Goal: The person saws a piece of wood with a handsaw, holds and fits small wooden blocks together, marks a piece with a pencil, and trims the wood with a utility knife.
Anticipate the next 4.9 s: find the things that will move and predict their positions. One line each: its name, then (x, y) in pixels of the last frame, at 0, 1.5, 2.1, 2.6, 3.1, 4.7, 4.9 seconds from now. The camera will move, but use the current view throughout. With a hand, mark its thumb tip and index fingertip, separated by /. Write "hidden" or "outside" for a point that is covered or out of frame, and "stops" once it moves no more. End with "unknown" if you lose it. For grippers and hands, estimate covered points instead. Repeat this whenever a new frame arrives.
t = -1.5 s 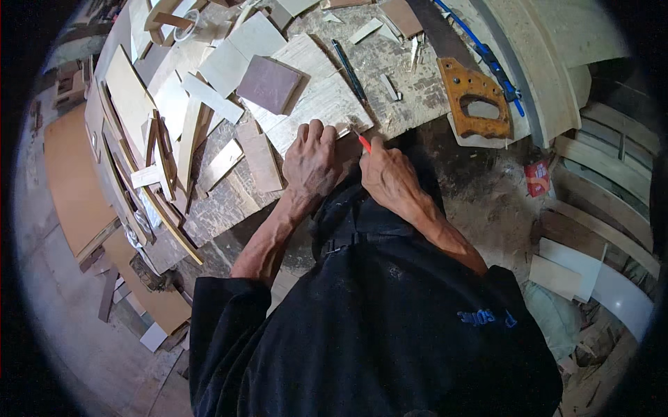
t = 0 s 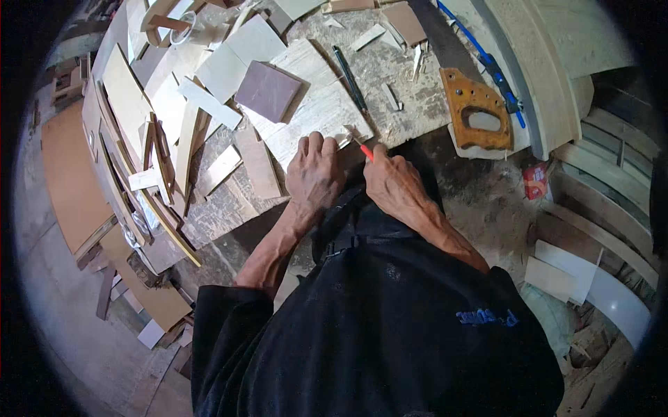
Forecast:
red utility knife: (366, 151) (366, 148) (379, 154) (375, 154) (380, 154) (373, 155) (368, 155)
small wooden block: (349, 153) (347, 152) (341, 142) (348, 153) (351, 148) (341, 146) (340, 147)
left hand: (336, 166)/(330, 150) (337, 164)/(330, 149) (338, 156)/(327, 139) (345, 165)/(332, 150) (351, 164)/(337, 134) (333, 161)/(328, 145) (336, 158)/(328, 145)

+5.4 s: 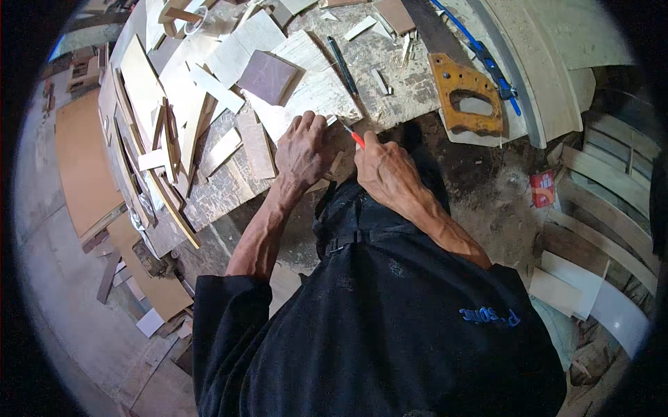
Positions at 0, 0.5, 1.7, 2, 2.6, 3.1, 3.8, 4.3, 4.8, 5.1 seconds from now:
red utility knife: (358, 140) (359, 138) (362, 140) (363, 141) (362, 137) (367, 131) (381, 108) (403, 101) (376, 130) (367, 135)
small wooden block: (333, 132) (334, 133) (337, 135) (338, 135) (339, 136) (322, 121) (332, 125) (330, 129) (338, 136) (337, 133)
left hand: (332, 144)/(322, 129) (331, 146)/(322, 131) (327, 149)/(323, 131) (333, 150)/(324, 132) (331, 148)/(324, 133) (325, 123)/(328, 123) (343, 133)/(326, 117) (337, 141)/(324, 120) (336, 141)/(330, 126) (327, 143)/(323, 130)
right hand: (361, 154)/(372, 152) (361, 149)/(372, 151) (362, 151)/(372, 152) (363, 151)/(372, 151) (363, 150)/(372, 149) (364, 141)/(374, 141) (356, 118)/(359, 121) (384, 95)/(387, 107) (372, 140)/(381, 139) (365, 148)/(377, 148)

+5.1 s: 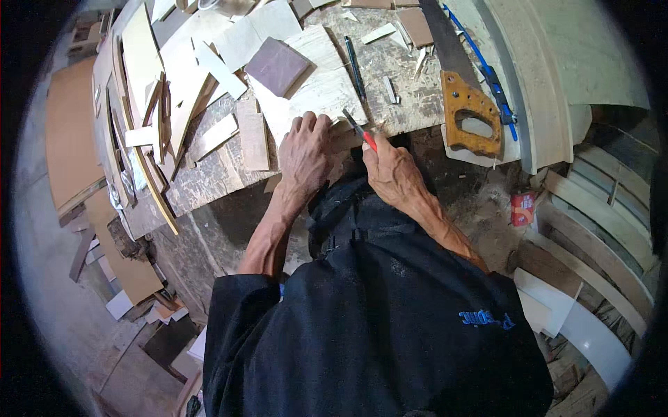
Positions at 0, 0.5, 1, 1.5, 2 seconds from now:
red utility knife: (368, 139) (357, 139) (355, 136) (354, 132) (360, 139)

